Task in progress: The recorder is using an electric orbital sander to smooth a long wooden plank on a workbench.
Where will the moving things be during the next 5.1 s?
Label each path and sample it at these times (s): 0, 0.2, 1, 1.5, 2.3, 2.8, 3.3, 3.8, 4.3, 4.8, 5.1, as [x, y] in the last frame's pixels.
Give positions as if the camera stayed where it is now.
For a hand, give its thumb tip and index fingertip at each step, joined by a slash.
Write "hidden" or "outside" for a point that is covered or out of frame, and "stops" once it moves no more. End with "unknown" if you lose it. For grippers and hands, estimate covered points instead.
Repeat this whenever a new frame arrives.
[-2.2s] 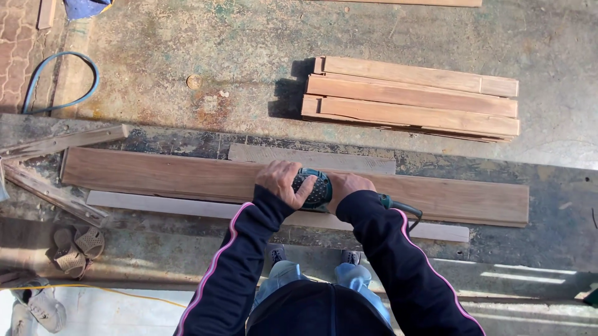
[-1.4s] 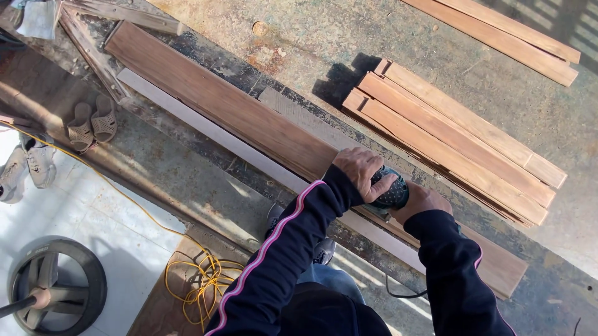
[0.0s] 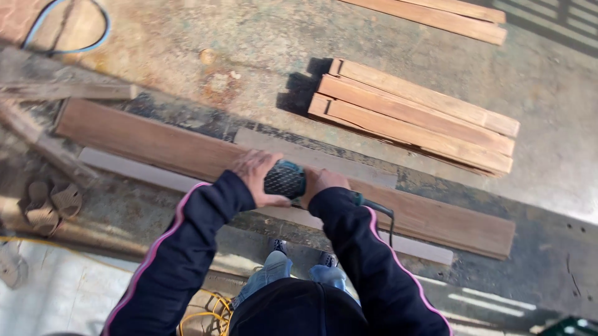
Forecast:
teal and black electric orbital sander: [285, 180] [273, 181] [463, 225] [570, 247] [564, 232] [538, 234] [474, 221] [417, 202] [453, 215] [530, 239] [549, 257]
left hand: [288, 201]/[280, 156] [277, 207]/[271, 159] [472, 256]/[456, 200] [585, 284]/[552, 219] [587, 267]/[552, 212] [564, 245]/[530, 215] [492, 229]/[464, 203] [426, 191]/[404, 185] [465, 205]/[438, 195] [559, 257]/[527, 215] [569, 295]/[548, 234]
right hand: [305, 195]/[306, 181] [300, 193]/[299, 182] [477, 239]/[473, 225] [578, 264]/[569, 242] [569, 251]/[558, 222] [535, 251]/[530, 228] [477, 240]/[476, 220] [423, 219]/[424, 199] [457, 233]/[458, 212] [523, 261]/[533, 245] [548, 278]/[550, 254]

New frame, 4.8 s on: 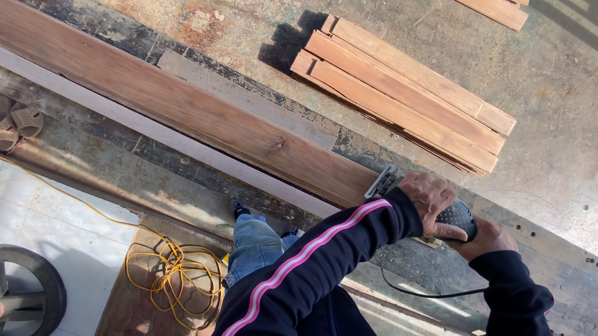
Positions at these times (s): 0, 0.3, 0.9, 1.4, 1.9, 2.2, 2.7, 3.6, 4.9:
teal and black electric orbital sander: [451, 218] [468, 240] [465, 254] [423, 232] [385, 212] [349, 185] [331, 171] [261, 145] [507, 244]
left hand: [462, 234]/[449, 191] [464, 275]/[465, 214] [461, 288]/[459, 226] [418, 267]/[415, 206] [379, 245]/[377, 186] [348, 217]/[344, 160] [329, 200]/[326, 144] [265, 173]/[258, 121] [518, 280]/[508, 220]
right hand: [444, 242]/[461, 228] [467, 263]/[478, 241] [465, 275]/[472, 246] [426, 253]/[433, 225] [393, 229]/[398, 209] [367, 200]/[370, 184] [347, 192]/[352, 176] [286, 163]/[289, 150] [513, 262]/[514, 244]

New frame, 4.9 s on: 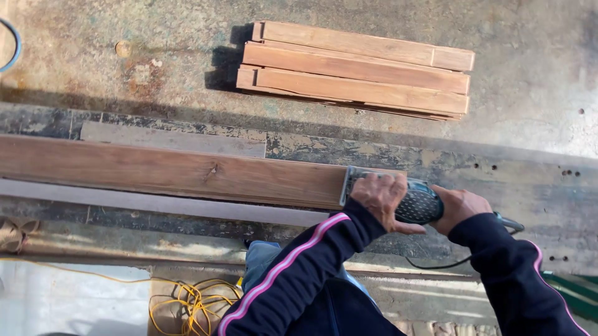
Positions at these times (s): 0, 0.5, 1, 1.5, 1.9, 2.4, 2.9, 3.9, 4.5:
teal and black electric orbital sander: [414, 202] [401, 206] [409, 217] [368, 209] [305, 198] [362, 211] [424, 225] [300, 210] [314, 211]
left hand: [421, 238]/[398, 178] [404, 243]/[380, 186] [412, 253]/[389, 193] [373, 246]/[349, 188] [319, 227]/[288, 176] [372, 250]/[339, 191] [429, 264]/[402, 205] [313, 243]/[285, 190] [330, 239]/[304, 190]
right hand: [431, 218]/[430, 199] [414, 223]/[416, 203] [422, 234]/[422, 211] [386, 224]/[387, 199] [337, 209]/[333, 190] [385, 225]/[382, 203] [440, 243]/[438, 218] [331, 219]/[327, 203] [333, 224]/[340, 206]

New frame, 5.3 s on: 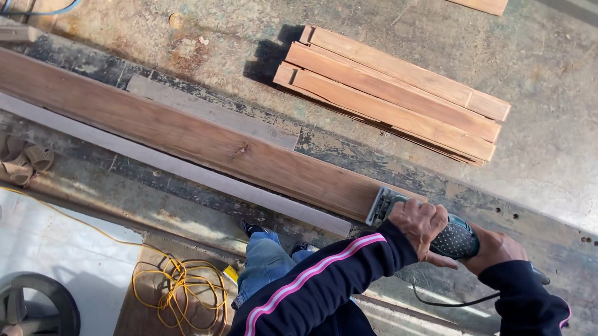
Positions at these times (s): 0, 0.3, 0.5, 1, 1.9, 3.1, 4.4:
teal and black electric orbital sander: [450, 235] [435, 235] [416, 232] [350, 217] [230, 177] [153, 138] [78, 105]
left hand: [452, 270]/[436, 209] [435, 268]/[422, 210] [418, 261]/[404, 209] [347, 234]/[336, 191] [214, 171]/[207, 153] [122, 113]/[122, 115] [54, 79]/[60, 87]
right hand: [459, 256]/[461, 234] [441, 256]/[448, 232] [424, 253]/[433, 227] [359, 237]/[367, 205] [245, 196]/[260, 179] [172, 161]/[188, 143] [97, 122]/[107, 105]

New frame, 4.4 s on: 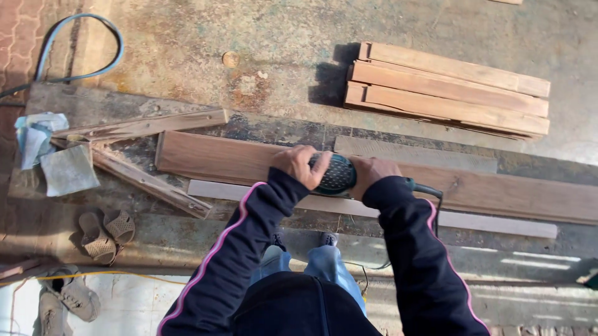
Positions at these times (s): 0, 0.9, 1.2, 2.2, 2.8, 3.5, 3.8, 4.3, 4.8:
teal and black electric orbital sander: [333, 175] [336, 178] [397, 181] [513, 202] [474, 193] [389, 178] [340, 167] [311, 165] [385, 178]
left hand: [327, 154]/[313, 160] [335, 156]/[324, 159] [400, 162]/[380, 162] [528, 231]/[508, 174] [485, 224]/[465, 168] [397, 206]/[374, 155] [348, 197]/[322, 145] [320, 192]/[295, 141] [390, 209]/[370, 152]
right hand: [349, 187]/[345, 167] [356, 192]/[352, 176] [411, 196]/[410, 180] [515, 222]/[514, 198] [482, 213]/[477, 189] [401, 196]/[400, 172] [353, 187]/[355, 165] [328, 184]/[328, 161] [400, 196]/[403, 176]

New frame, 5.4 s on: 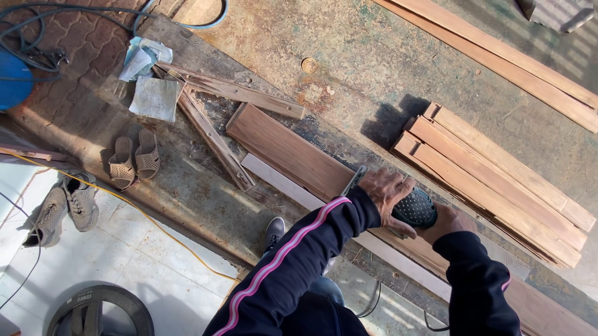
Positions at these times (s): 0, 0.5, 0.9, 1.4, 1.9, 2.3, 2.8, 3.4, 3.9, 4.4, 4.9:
teal and black electric orbital sander: [411, 206] [340, 159] [305, 140] [328, 151] [409, 194] [455, 235] [465, 263] [407, 224] [345, 183] [285, 141] [284, 146]
left hand: [410, 237]/[410, 178] [339, 187]/[335, 128] [305, 165]/[298, 107] [327, 177]/[321, 119] [407, 222]/[406, 164] [453, 268]/[455, 209] [465, 297]/[464, 236] [415, 206]/[398, 199] [342, 159]/[328, 161] [276, 113]/[267, 118] [276, 117]/[266, 123]
right hand: [414, 229]/[424, 212] [347, 183]/[356, 162] [312, 164]/[324, 144] [333, 174]/[343, 154] [406, 217]/[420, 201] [453, 258]/[464, 240] [464, 282]/[471, 257] [407, 246]/[419, 223] [352, 203]/[360, 181] [295, 163]/[305, 142] [295, 168]/[306, 148]

